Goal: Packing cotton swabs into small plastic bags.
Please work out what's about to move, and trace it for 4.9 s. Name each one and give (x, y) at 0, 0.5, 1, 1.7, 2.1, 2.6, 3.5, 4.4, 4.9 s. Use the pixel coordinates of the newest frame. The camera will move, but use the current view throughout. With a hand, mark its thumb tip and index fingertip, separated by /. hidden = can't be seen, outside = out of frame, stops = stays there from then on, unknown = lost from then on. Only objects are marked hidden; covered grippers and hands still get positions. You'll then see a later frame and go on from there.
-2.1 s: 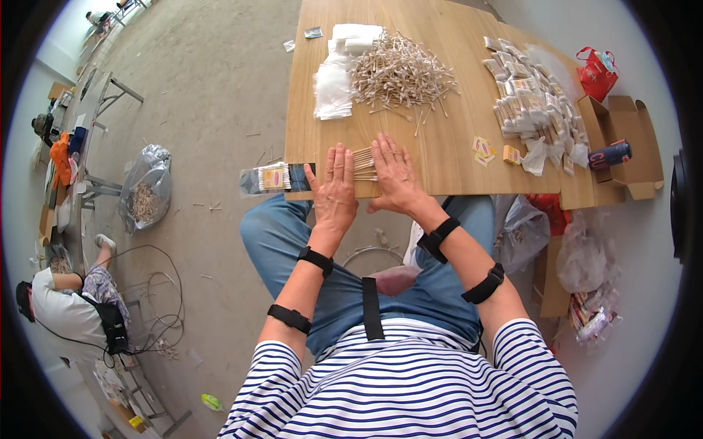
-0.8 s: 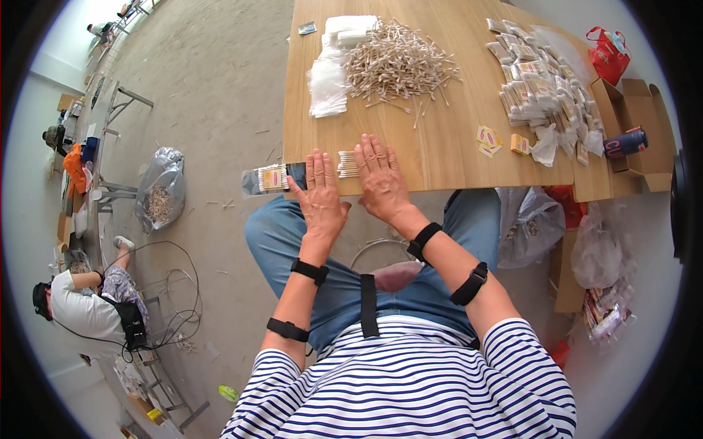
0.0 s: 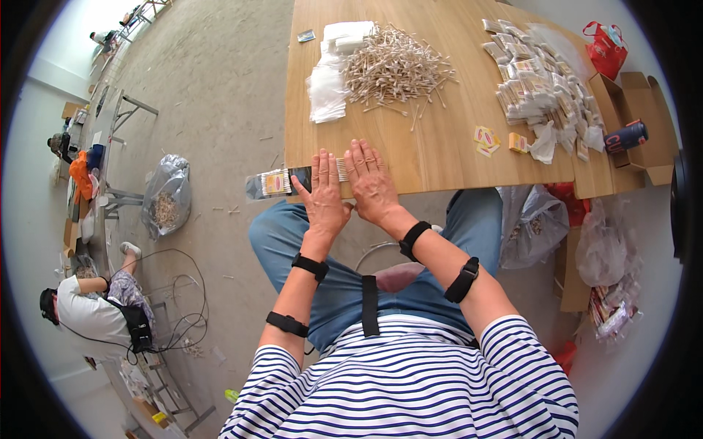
bunch of wooden cotton swabs: (344, 169) hidden hidden (359, 167) (359, 168) (356, 167) (350, 173) (305, 178) (307, 177)
left hand: (348, 206)/(330, 156) (346, 199)/(340, 155) (347, 196)/(342, 155) (349, 195)/(342, 155) (348, 193)/(340, 156) (336, 203)/(314, 173) (274, 174)/(281, 175) (273, 175)/(277, 173) (270, 174)/(275, 174)
right hand: (354, 199)/(349, 153) (358, 200)/(349, 152) (357, 204)/(353, 155) (371, 201)/(375, 145) (367, 203)/(371, 147) (362, 203)/(356, 153) (353, 211)/(348, 156) (305, 209)/(303, 158) (311, 213)/(317, 156)

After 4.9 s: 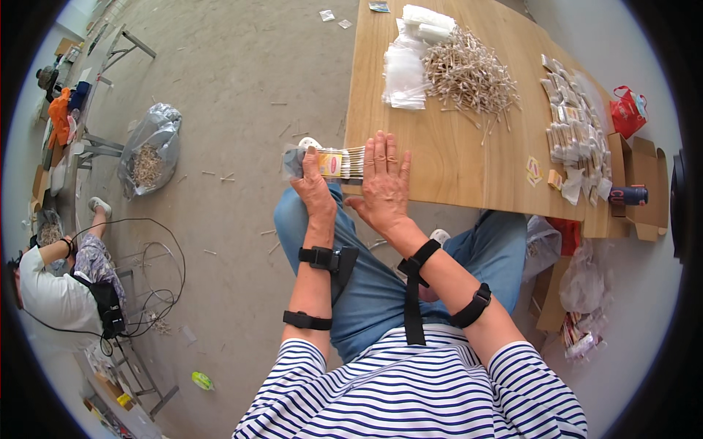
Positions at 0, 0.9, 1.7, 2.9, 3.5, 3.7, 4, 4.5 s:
bunch of wooden cotton swabs: (353, 162) (343, 164) hidden (330, 163) hidden hidden hidden hidden
bunch of wooden cotton swabs: hidden hidden hidden hidden hidden hidden (464, 129) (458, 146)
left hand: (309, 150)/(314, 151) (301, 151)/(309, 153) (300, 149)/(302, 150) (298, 149)/(303, 150) (270, 180)/(261, 180) (330, 180)/(321, 175) (407, 181)/(406, 159) (433, 178)/(441, 144)

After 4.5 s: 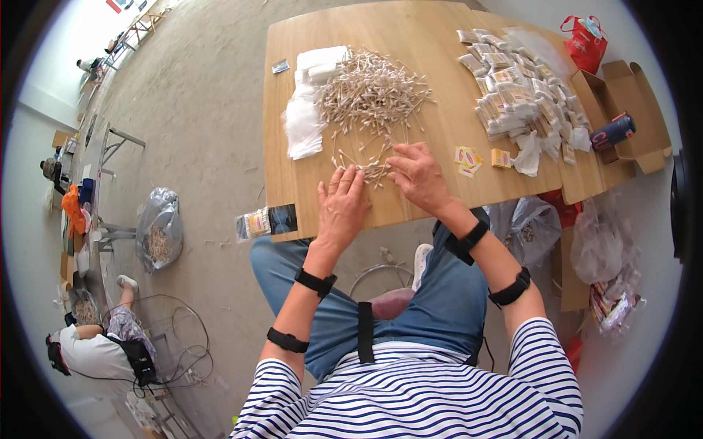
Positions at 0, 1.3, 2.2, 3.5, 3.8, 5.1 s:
bunch of wooden cotton swabs: (371, 169) (365, 168) (348, 187) (351, 189) (348, 194) (351, 199)
left hand: (363, 205)/(358, 172) (360, 207)/(354, 183) (346, 225)/(344, 195) (365, 232)/(353, 197) (369, 239)/(357, 202) (370, 242)/(355, 201)
right hand: (393, 177)/(388, 160) (374, 216)/(359, 190) (387, 162)/(385, 160) (367, 185)/(367, 184) (367, 189)/(369, 187) (372, 188)/(372, 184)

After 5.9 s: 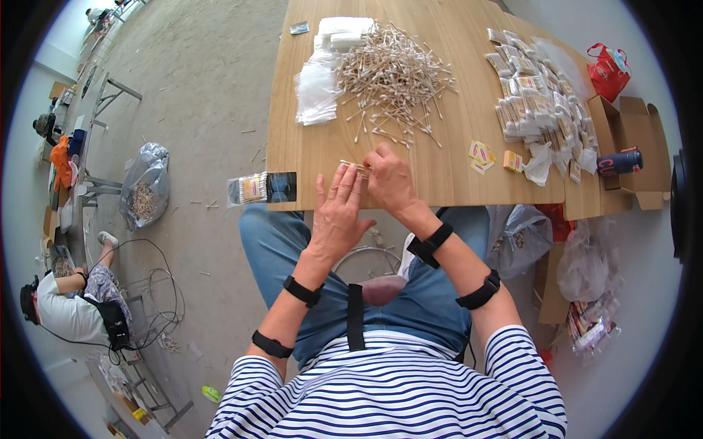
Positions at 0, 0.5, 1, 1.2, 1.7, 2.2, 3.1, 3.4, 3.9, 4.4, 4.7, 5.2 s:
left hand: (370, 224)/(359, 175) (382, 219)/(366, 163) (383, 217)/(368, 163) (383, 217)/(371, 165) (382, 215)/(371, 160) (381, 215)/(368, 160) (381, 215)/(368, 159) (380, 215)/(368, 160) (358, 205)/(360, 163) (352, 217)/(337, 167) (345, 214)/(328, 172) (347, 210)/(335, 173)
right hand: (369, 166)/(369, 163) (363, 147)/(369, 144) (356, 133)/(365, 127) (349, 125)/(356, 117) (380, 144)/(380, 142) (375, 152)/(375, 151) (384, 152)/(384, 153) (377, 159)/(374, 155) (370, 207)/(367, 159) (359, 206)/(360, 157) (361, 201)/(360, 157) (360, 199)/(360, 156)

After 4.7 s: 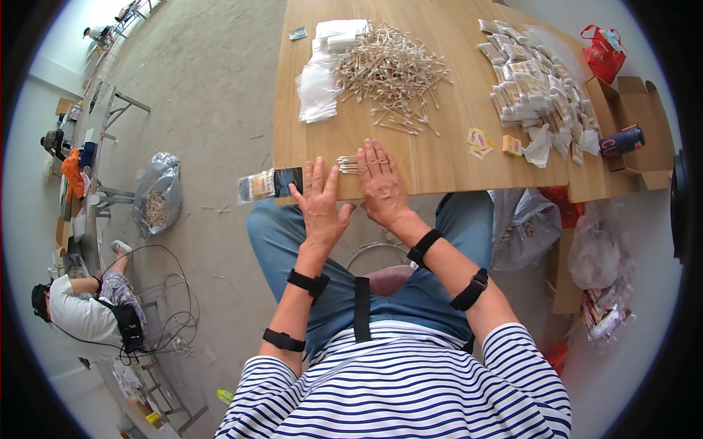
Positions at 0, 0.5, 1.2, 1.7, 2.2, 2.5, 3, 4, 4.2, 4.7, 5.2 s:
left hand: (350, 207)/(332, 167) (352, 203)/(339, 167) (352, 204)/(342, 163) (358, 208)/(338, 155) (351, 211)/(331, 158) (350, 204)/(343, 154) unknown

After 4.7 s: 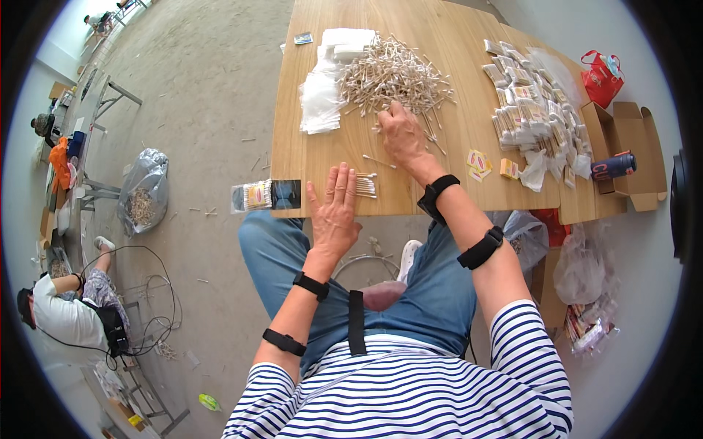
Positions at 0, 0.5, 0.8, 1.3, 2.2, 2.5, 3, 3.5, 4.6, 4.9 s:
right hand: (387, 125)/(383, 123) (400, 123)/(399, 122) (405, 169)/(407, 166) (386, 161)/(385, 158) (404, 153)/(404, 151) (407, 145)/(405, 141) (360, 164)/(360, 165) (382, 146)/(379, 143) (373, 147)/(375, 127) (432, 145)/(435, 135)

